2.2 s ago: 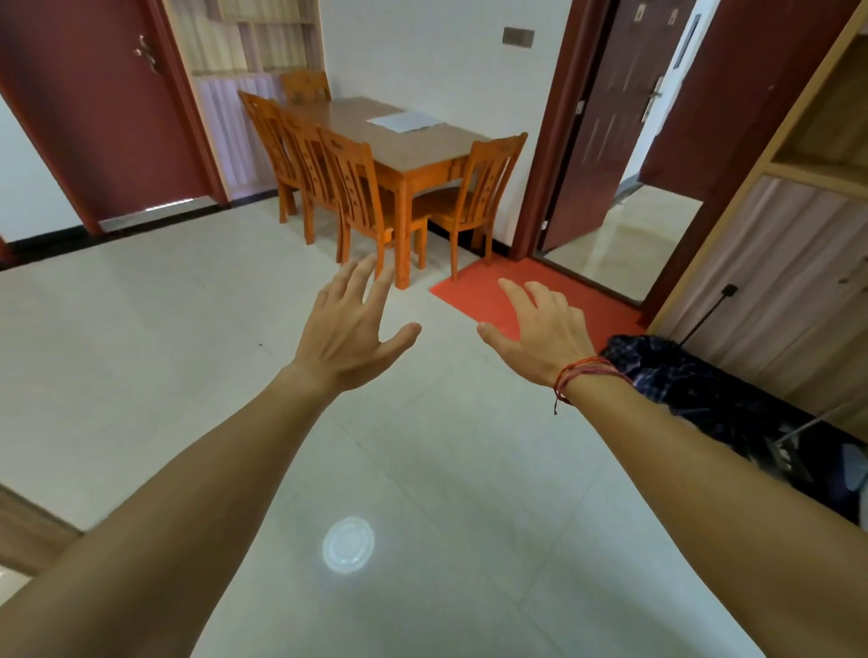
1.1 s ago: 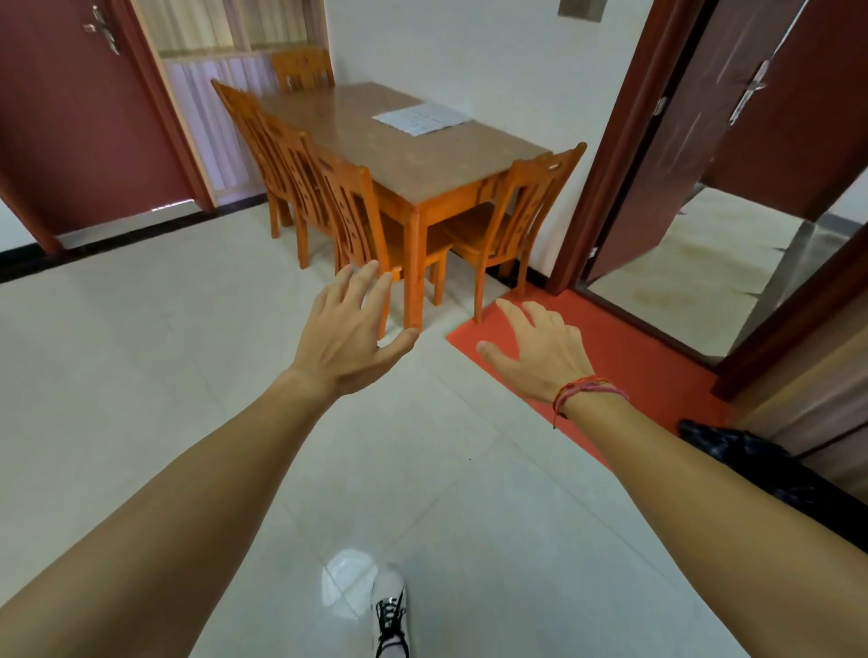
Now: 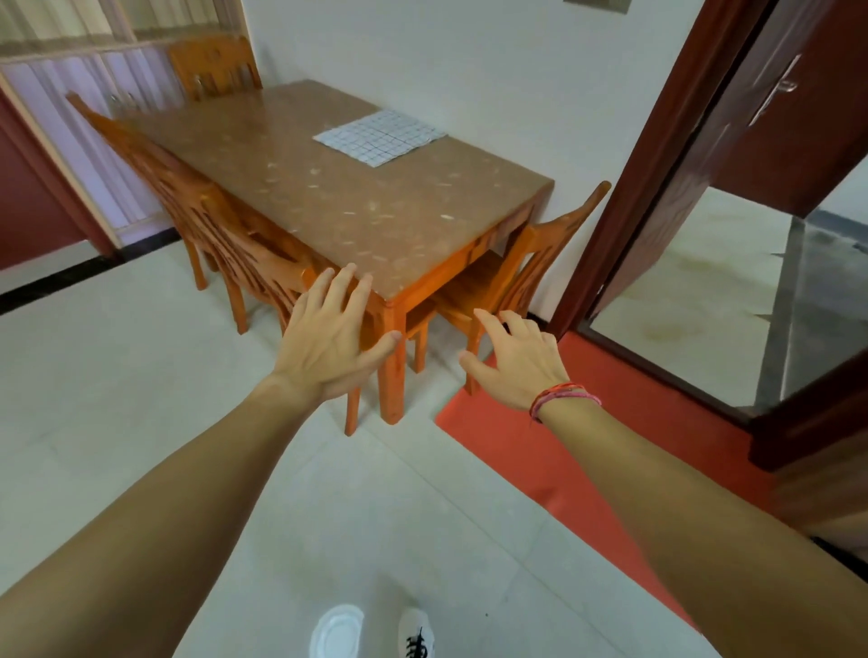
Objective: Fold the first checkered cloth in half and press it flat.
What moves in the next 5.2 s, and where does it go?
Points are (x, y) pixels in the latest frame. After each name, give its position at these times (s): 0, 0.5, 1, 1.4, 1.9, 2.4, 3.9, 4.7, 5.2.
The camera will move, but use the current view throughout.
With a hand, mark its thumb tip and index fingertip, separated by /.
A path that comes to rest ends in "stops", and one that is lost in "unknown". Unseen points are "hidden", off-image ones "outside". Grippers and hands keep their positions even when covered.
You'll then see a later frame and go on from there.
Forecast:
white checkered cloth: (380, 137) (380, 137) (380, 137) (380, 137) (380, 137) (380, 137) (379, 139) (382, 157) (377, 163)
left hand: (397, 328)/(363, 278) (394, 230)/(369, 198) (370, 176)/(354, 157) (373, 165)/(358, 150) (380, 135)/(362, 125) (374, 135)/(359, 125) (370, 158)/(365, 151) (349, 172)/(352, 166) (349, 173)/(349, 168)
right hand: (462, 349)/(479, 307) (440, 243)/(455, 220) (410, 190)/(421, 169) (407, 168)/(416, 152) (408, 141)/(411, 131) (400, 135)/(404, 125) (376, 162)/(380, 152) (407, 174)/(399, 171) (416, 177)/(417, 180)

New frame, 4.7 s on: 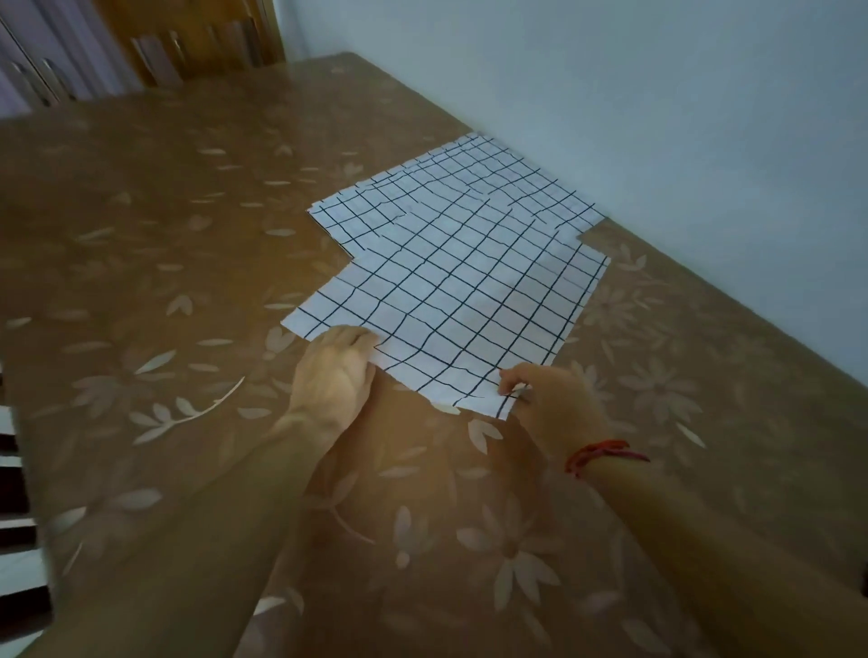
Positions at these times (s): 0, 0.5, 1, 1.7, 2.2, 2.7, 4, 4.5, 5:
white checkered cloth: (454, 296) (437, 382) (426, 565) (441, 633) (444, 549) (433, 535) stops
left hand: (359, 366)/(371, 344) (317, 533)/(320, 517) outside outside outside/(349, 602) outside outside outside outside
right hand: (521, 403)/(499, 397) (567, 517)/(564, 515) outside outside (612, 568)/(624, 581) (578, 514)/(586, 516) outside outside/(476, 645) outside/(587, 640)

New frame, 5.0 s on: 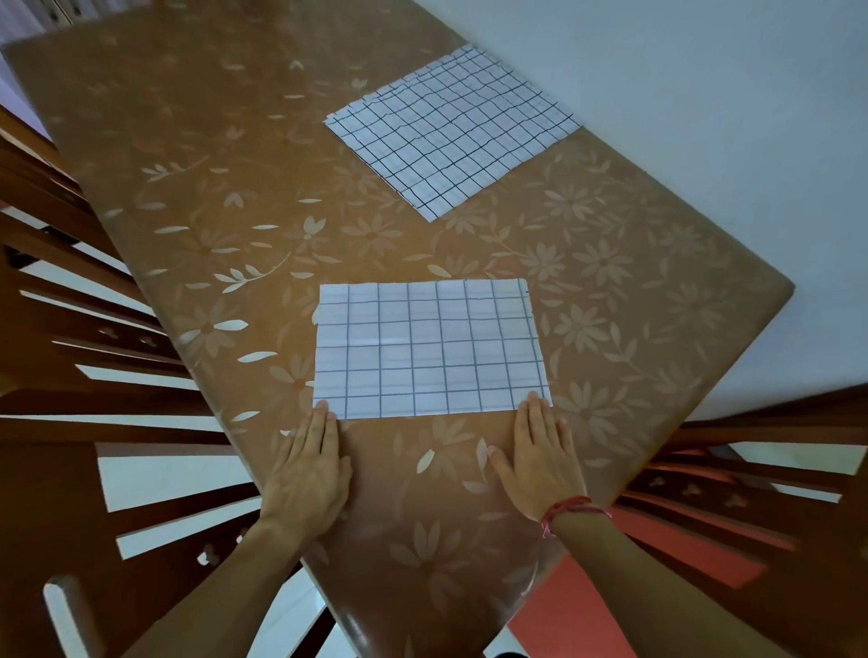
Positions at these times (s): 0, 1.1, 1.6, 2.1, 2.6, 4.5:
white checkered cloth: (429, 347) (428, 345) (429, 347) (452, 334) (452, 352) (427, 386)
left hand: (343, 456)/(322, 429) (439, 378)/(435, 335) (440, 379)/(433, 334) (455, 399)/(448, 346) (431, 444)/(429, 386) (354, 382)/(355, 398)
right hand: (497, 442)/(526, 398) (522, 329)/(534, 333) (513, 317)/(527, 334) (538, 335)/(545, 355) (498, 405)/(495, 403) (494, 384)/(492, 393)

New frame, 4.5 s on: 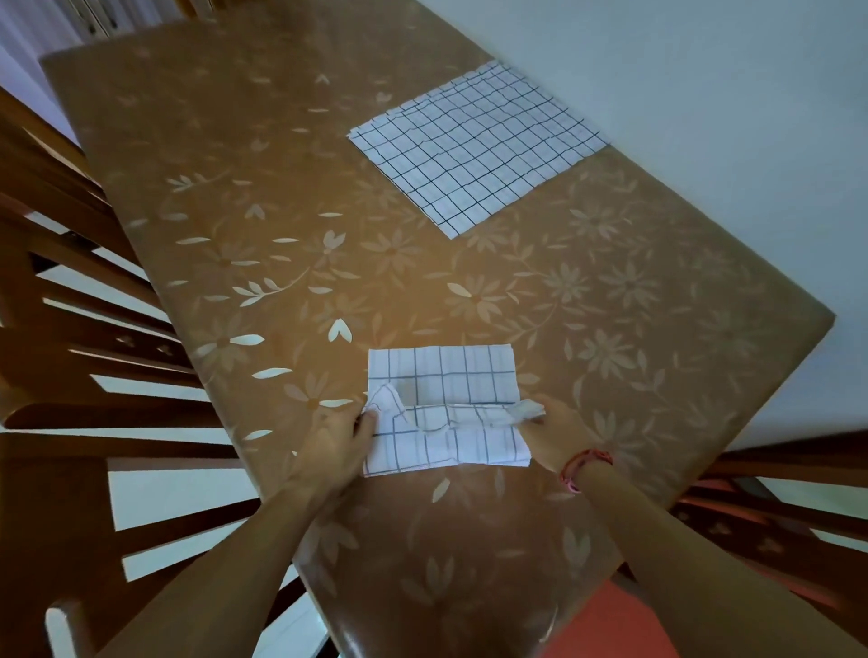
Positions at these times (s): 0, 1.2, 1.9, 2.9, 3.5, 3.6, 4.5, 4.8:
left hand: (370, 406)/(370, 422) (367, 444)/(356, 453) (364, 439)/(359, 452) (362, 450)/(359, 439) (392, 515)/(394, 465) (388, 516)/(386, 468) (381, 517)/(374, 468) (415, 466)/(405, 425)
right hand: (515, 412)/(513, 420) (512, 429)/(514, 435) (501, 457)/(506, 437) (508, 428)/(519, 426) (403, 518)/(406, 461) (403, 522)/(412, 461) (475, 505)/(506, 457) (502, 411)/(500, 415)

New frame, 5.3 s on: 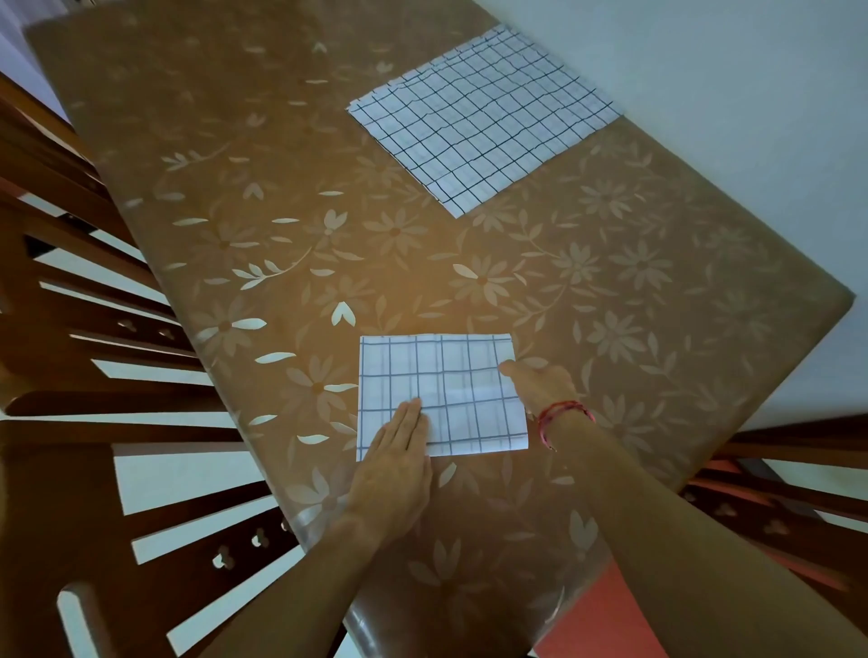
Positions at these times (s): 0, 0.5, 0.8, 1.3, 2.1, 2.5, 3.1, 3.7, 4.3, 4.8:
white checkered cloth: (439, 395) (444, 394) (455, 396) (445, 414) (442, 459) (440, 431) (428, 432) (435, 431) stops
left hand: (427, 451)/(423, 406) (444, 458)/(425, 419) (451, 466)/(441, 423) (430, 482)/(433, 424) (380, 503)/(384, 492) (380, 462)/(376, 435) (381, 450)/(380, 407) (381, 453)/(377, 403) stops
right hand: (505, 367)/(517, 381) (499, 389)/(499, 394) (499, 417)/(504, 419) (556, 472)/(567, 425) (502, 488)/(494, 475) (495, 448)/(494, 440) (447, 438)/(453, 387) (398, 454)/(416, 397) (464, 445)/(481, 389) (461, 431)/(465, 365)

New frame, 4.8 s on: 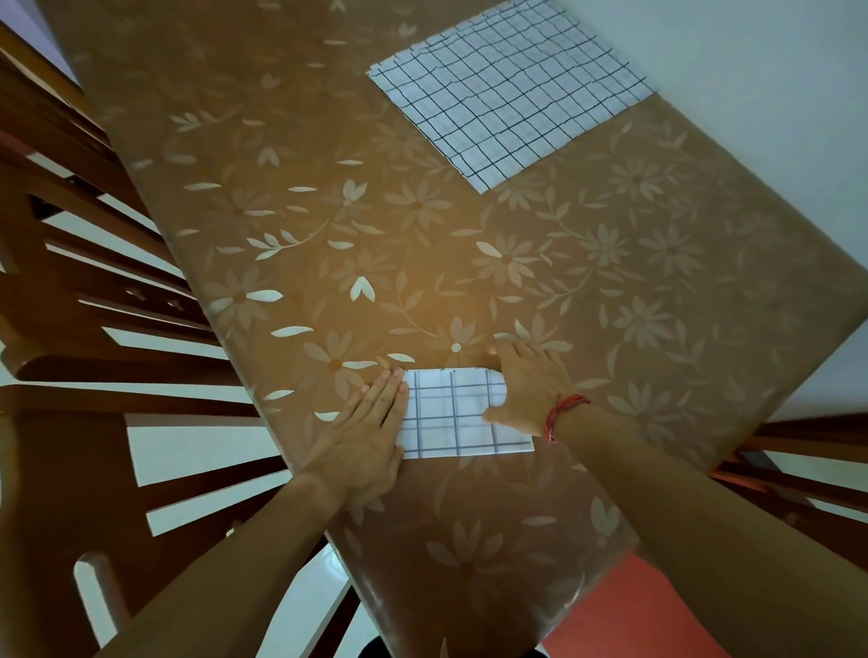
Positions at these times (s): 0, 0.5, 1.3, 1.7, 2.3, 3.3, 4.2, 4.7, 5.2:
white checkered cloth: (458, 412) (460, 413) (469, 422) (465, 429) (460, 407) (461, 402) (452, 403) (456, 404) (469, 407)
left hand: (400, 437)/(400, 382) (403, 437)/(406, 372) (424, 472)/(434, 435) (423, 470)/(429, 444) (416, 428)/(420, 416) (417, 421)/(417, 383) (414, 421)/(418, 383) (426, 408)/(435, 358) (436, 409)/(433, 388)
right hand: (484, 413)/(489, 346) (492, 383)/(490, 382) (504, 456)/(513, 422) (516, 484)/(503, 439) (495, 425)/(495, 401) (432, 414)/(422, 370) (479, 418)/(484, 372) (472, 414)/(463, 360) (505, 410)/(521, 423)

